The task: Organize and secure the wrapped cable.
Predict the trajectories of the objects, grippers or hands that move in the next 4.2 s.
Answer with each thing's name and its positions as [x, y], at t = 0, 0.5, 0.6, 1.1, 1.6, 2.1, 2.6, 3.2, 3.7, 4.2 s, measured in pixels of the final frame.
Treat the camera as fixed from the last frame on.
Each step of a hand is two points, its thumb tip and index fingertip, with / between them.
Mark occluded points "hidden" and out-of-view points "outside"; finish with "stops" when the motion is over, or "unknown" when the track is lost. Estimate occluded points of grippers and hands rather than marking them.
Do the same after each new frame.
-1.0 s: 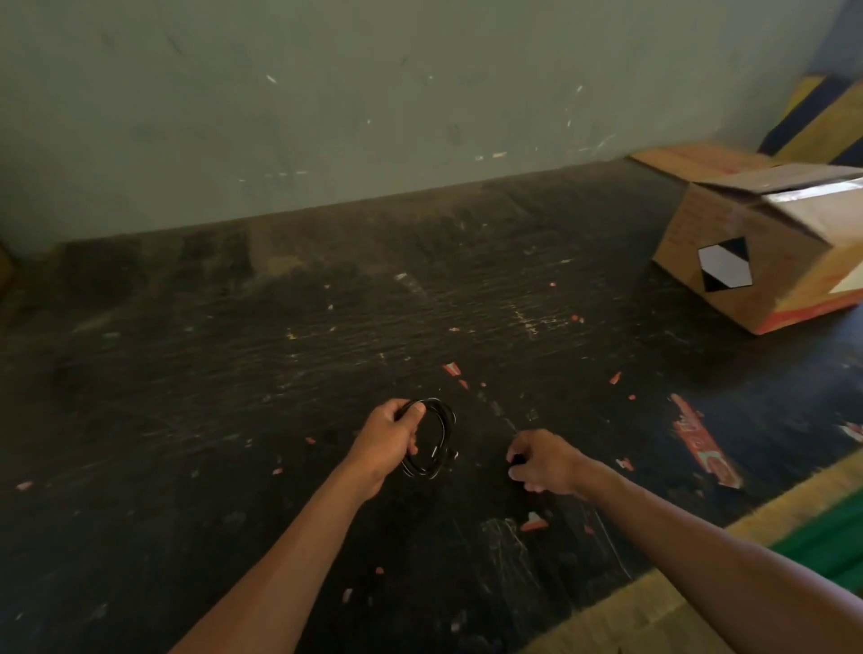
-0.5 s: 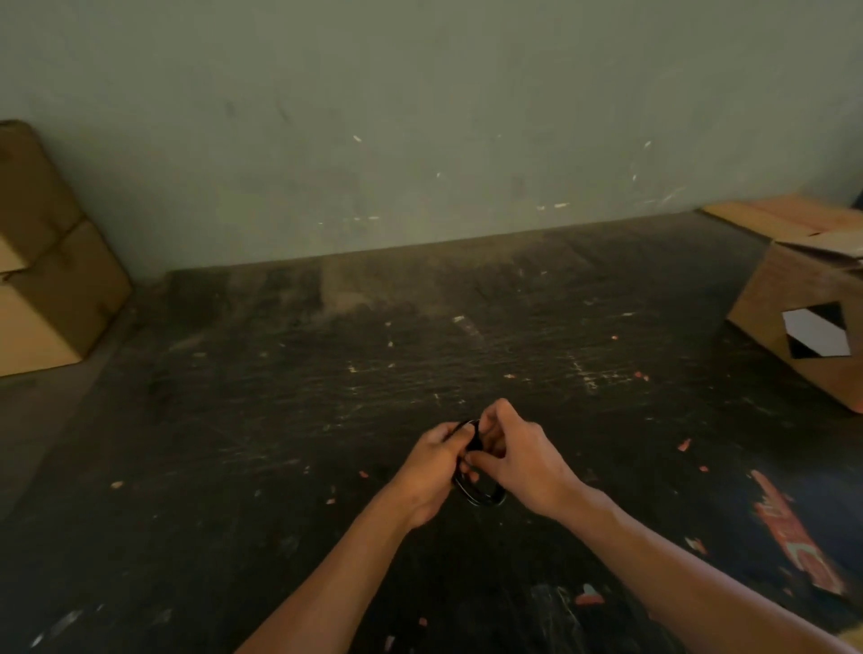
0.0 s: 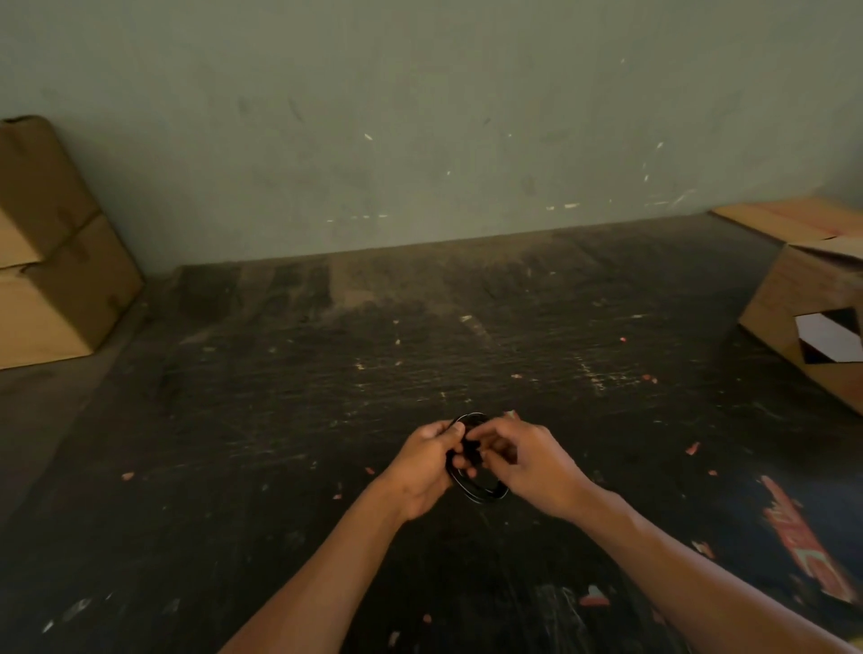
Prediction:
coiled black cable: [477, 460] [458, 449] [456, 448] [468, 453] [466, 452] [464, 459] [462, 457] [470, 463] [468, 481] [463, 483]
left hand: [463, 429]/[483, 431] [440, 427]/[454, 422] [441, 424]/[455, 418] [453, 423]/[461, 416] [455, 423]/[461, 412] [468, 449]/[464, 433] [461, 444]/[463, 431] [471, 457]/[477, 443] [472, 467]/[464, 445] [473, 454]/[460, 429]
right hand: [482, 454]/[465, 432] [485, 439]/[476, 433] [483, 429]/[471, 429] [469, 472]/[464, 467] [474, 466]/[469, 470] [474, 466]/[461, 455] [473, 464]/[457, 456] [485, 455]/[477, 442] [485, 454]/[482, 454] [487, 442]/[478, 440]

